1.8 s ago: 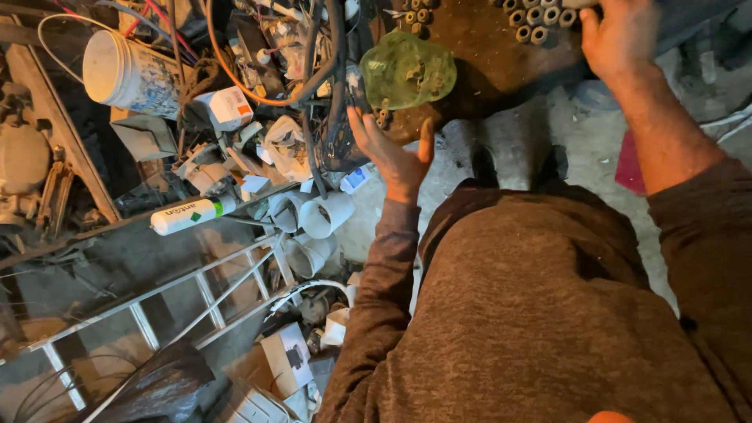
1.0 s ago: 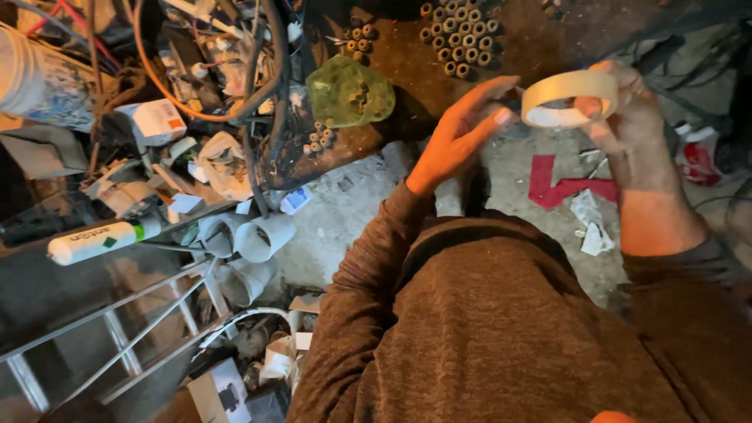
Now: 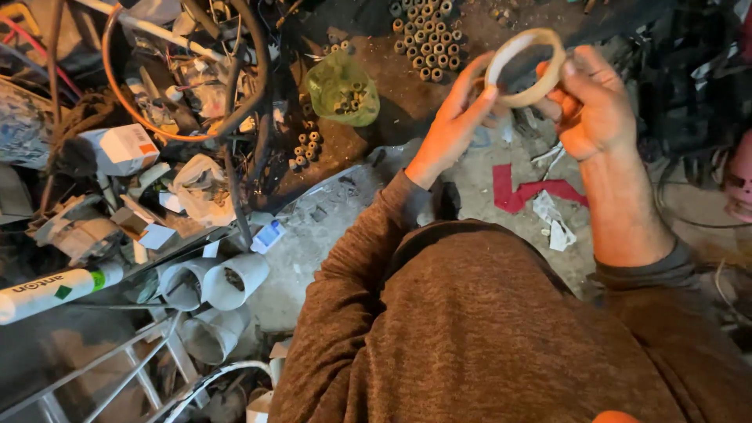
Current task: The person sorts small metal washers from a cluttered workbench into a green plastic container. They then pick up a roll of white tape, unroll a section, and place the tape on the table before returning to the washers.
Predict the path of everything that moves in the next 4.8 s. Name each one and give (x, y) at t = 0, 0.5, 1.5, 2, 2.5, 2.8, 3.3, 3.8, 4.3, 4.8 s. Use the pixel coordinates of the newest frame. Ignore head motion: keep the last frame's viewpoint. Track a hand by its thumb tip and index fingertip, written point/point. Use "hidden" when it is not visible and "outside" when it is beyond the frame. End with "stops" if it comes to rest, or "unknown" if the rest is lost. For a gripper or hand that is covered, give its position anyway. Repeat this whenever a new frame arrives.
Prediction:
roll of pale adhesive tape: (525, 68) (520, 101) (403, 150) (360, 166) (319, 198) (314, 194) (300, 207) (307, 226) (309, 221) (293, 211)
left hand: (488, 93)/(491, 64) (510, 136)/(506, 121) (369, 169)/(384, 153) (357, 182)/(370, 170) (329, 209)/(335, 194) (318, 214)/(318, 197) (310, 226)/(322, 207) (305, 230)/(320, 219) (314, 227)/(316, 217) (316, 221)/(303, 211)
right hand: (569, 66)/(568, 64) (552, 88)/(555, 91) (439, 151)/(437, 137) (359, 159)/(351, 139) (327, 215)/(314, 205) (322, 197)/(297, 175) (314, 206)/(298, 196) (307, 210)/(306, 204) (321, 209)/(317, 202) (305, 205)/(309, 198)

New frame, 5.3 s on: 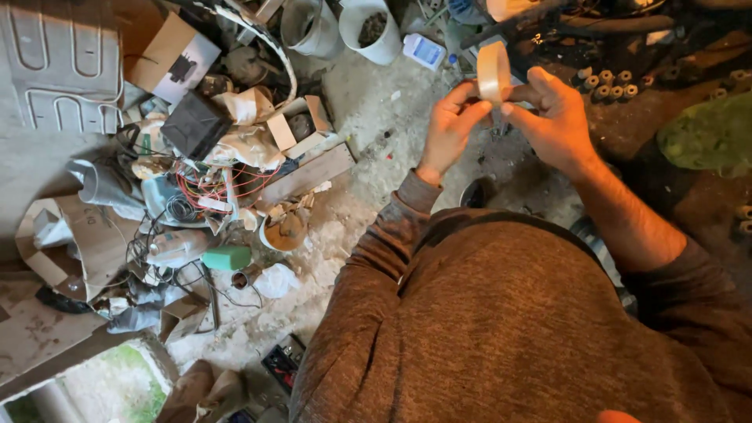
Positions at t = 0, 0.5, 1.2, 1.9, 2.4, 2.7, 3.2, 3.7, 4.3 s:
roll of pale adhesive tape: (493, 73) (469, 93) (473, 96) (445, 91) (439, 92) (448, 89) (457, 109) stops
left hand: (487, 102)/(495, 88) (445, 85)/(464, 83) (456, 91)/(477, 96) (450, 89)/(464, 78) (463, 89)/(458, 75) (472, 92)/(468, 74) (470, 100)/(458, 98) (434, 108)/(455, 104) (447, 106)/(462, 92)
right hand: (507, 108)/(519, 82) (492, 116)/(502, 103) (493, 107)/(515, 102) (479, 110)/(490, 99) (473, 96)/(483, 86) (478, 86)/(492, 79) (473, 96)/(482, 82) (461, 93)/(471, 89) (472, 92)/(476, 89)

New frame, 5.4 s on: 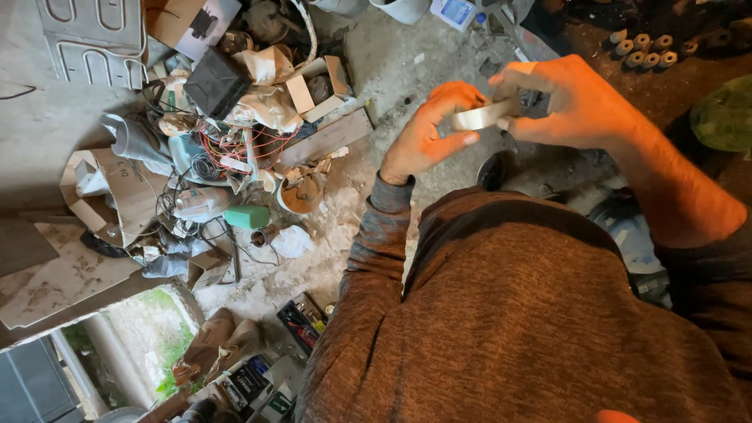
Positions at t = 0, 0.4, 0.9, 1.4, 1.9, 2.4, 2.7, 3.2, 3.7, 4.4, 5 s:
roll of pale adhesive tape: (484, 115) (478, 118) (475, 111) (480, 99) (480, 102) (494, 99) (491, 73) (499, 115) (496, 123) (493, 127) (499, 127)
left hand: (479, 139)/(479, 118) (452, 108)/(455, 120) (441, 92)/(460, 93) (444, 84)/(467, 82) (450, 82)/(471, 86) (467, 86)/(471, 75) (490, 112)/(481, 95) (479, 116)/(485, 112) (477, 121)/(482, 119) (468, 124)/(479, 117) (492, 133)/(494, 119)
right hand: (512, 123)/(492, 85) (505, 120)/(486, 96) (504, 121)/(487, 96) (513, 112)/(492, 86) (499, 111)/(498, 99) (508, 92)/(507, 81) (504, 92)/(507, 74) (518, 116)/(496, 81) (527, 123)/(503, 113) (526, 128)/(498, 98) (521, 137)/(504, 114)

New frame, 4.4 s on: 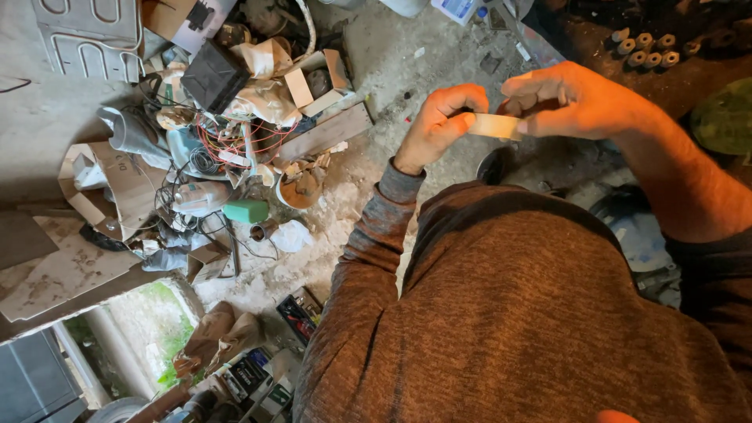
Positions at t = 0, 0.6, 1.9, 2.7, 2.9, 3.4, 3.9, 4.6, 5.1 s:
roll of pale adhesive tape: (493, 126) (500, 126) (498, 127) (496, 127) (497, 130) (496, 132) (499, 121) (502, 122) (510, 118)
left hand: (468, 122)/(479, 115) (492, 131)/(495, 117) (498, 138)/(501, 118) (496, 137)/(503, 112) (500, 140)/(506, 114) (498, 142)/(506, 116) (487, 142)/(493, 105) (504, 139)/(509, 107) (485, 133)/(493, 112)
right hand: (527, 127)/(499, 95) (522, 136)/(505, 112) (521, 137)/(506, 111) (516, 137)/(506, 121) (514, 141)/(502, 133) (514, 141)/(506, 134) (539, 136)/(519, 111) (515, 130)/(503, 110) (548, 121)/(540, 96)

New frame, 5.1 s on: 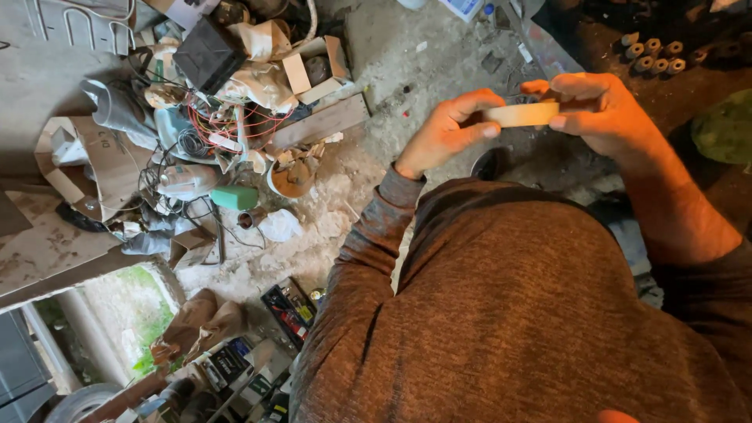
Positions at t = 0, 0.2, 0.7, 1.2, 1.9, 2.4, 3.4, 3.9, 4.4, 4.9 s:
roll of pale adhesive tape: (521, 115) (517, 117) (531, 122) (530, 115) (544, 95) (539, 96) (532, 114) (575, 135) (646, 251) outside
left hand: (494, 129)/(504, 108) (502, 133)/(511, 111) (493, 128)/(509, 119) (505, 115)/(524, 108) (494, 117)/(499, 92) (485, 111)/(496, 101) (494, 112)/(501, 111) (508, 105)/(516, 109) (616, 163)/(613, 173) outside
right hand: (558, 121)/(552, 94) (553, 123)/(538, 96) (574, 111)/(570, 86) (565, 96)/(568, 64) (589, 71)/(588, 53) (572, 90)/(585, 70) (565, 108)/(550, 77) (614, 151)/(634, 108) (670, 264)/(701, 231) outside

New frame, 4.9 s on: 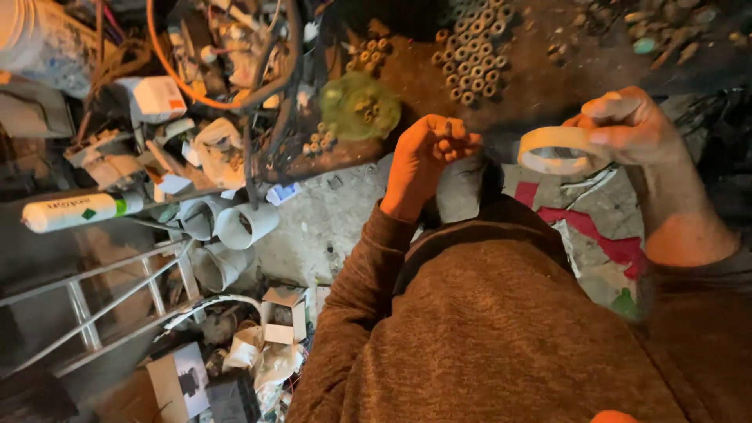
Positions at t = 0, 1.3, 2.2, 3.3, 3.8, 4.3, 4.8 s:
roll of pale adhesive tape: (563, 150) outside (553, 0) outside (557, 0) (557, 2) (568, 1)
small metal scissors: hidden hidden hidden (547, 158) (563, 162) (551, 166) (544, 140)
left hand: (430, 125)/(444, 135) (484, 9)/(492, 15) (485, 7)/(494, 12) (487, 2)/(496, 4) (489, 2)/(501, 5) (492, 1)/(497, 3) (485, 1)/(493, 1)
right hand: (596, 137)/(585, 111) outside outside (569, 169)/(565, 161) (583, 181)/(584, 167) (581, 190)/(556, 154) (561, 148)/(541, 132)

